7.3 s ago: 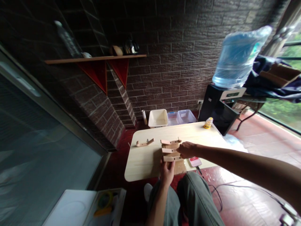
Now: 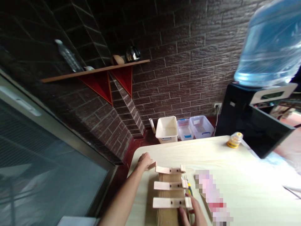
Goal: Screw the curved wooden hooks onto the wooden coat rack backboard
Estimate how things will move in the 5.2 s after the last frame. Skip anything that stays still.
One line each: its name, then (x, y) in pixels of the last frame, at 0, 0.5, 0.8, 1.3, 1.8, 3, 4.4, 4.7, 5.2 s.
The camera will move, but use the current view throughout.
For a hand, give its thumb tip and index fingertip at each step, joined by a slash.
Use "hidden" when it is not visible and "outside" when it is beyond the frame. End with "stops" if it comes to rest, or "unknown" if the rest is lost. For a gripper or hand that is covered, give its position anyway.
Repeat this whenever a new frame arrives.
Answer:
wooden coat rack backboard with hooks: (170, 196) (170, 196) (170, 196) (171, 201) (173, 205) (173, 205) (171, 207) (170, 212) (168, 214)
right hand: (182, 209)/(185, 195) (184, 209)/(185, 195) (183, 208)/(185, 194) (186, 215)/(190, 198) outside outside outside outside outside

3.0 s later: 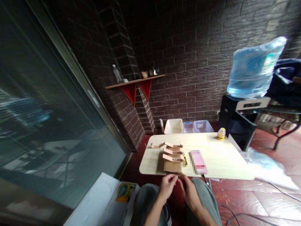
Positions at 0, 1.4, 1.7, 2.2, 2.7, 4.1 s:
wooden coat rack backboard with hooks: (173, 158) (172, 158) (171, 160) (170, 160) (169, 160) (168, 162)
left hand: (177, 176)/(178, 178) (167, 164)/(166, 161) (168, 171)/(166, 168) (158, 150)/(158, 149) (157, 160)/(156, 161) (164, 167)/(162, 167)
right hand: (179, 182)/(177, 176) (180, 170)/(178, 172) (181, 171)/(180, 172) (180, 170)/(179, 173) (179, 167)/(178, 170) (180, 169)/(179, 169)

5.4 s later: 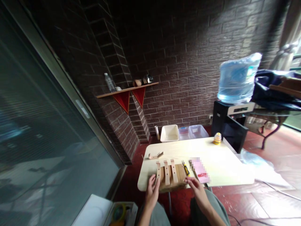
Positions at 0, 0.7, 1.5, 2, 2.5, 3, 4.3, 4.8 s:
yellow and black screwdriver: (186, 168) (186, 168) (186, 168) (186, 168) (186, 168) (188, 167) (179, 162) (180, 162)
left hand: (159, 180)/(156, 175) (170, 169)/(171, 168) (171, 169)/(172, 168) (172, 168)/(172, 168) (173, 166)/(174, 166) (174, 166)/(175, 166) (174, 167)/(176, 168) (175, 168)/(176, 168)
right hand: (189, 181)/(186, 180) (177, 161)/(177, 162) (175, 163)/(174, 165) (173, 164)/(173, 166) (183, 157)/(184, 157) (187, 167)/(188, 166) (175, 165)/(179, 165) (176, 166)/(179, 166)

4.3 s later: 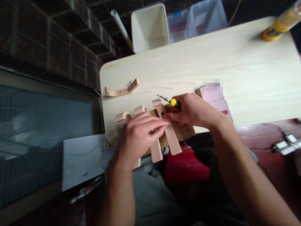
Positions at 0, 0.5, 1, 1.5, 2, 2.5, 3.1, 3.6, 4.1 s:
yellow and black screwdriver: (173, 102) (174, 105) (174, 108) (166, 109) (164, 111) stops
small metal screw: hidden (170, 125) (166, 124) (164, 122) hidden hidden (163, 125) stops
right hand: (167, 116)/(175, 115) (168, 119)/(176, 117) (170, 125)/(177, 122) (164, 127)/(173, 122) (163, 129)/(169, 123) (162, 129)/(168, 123) (159, 128)/(166, 122) (160, 128)/(167, 123) (160, 127)/(169, 123)

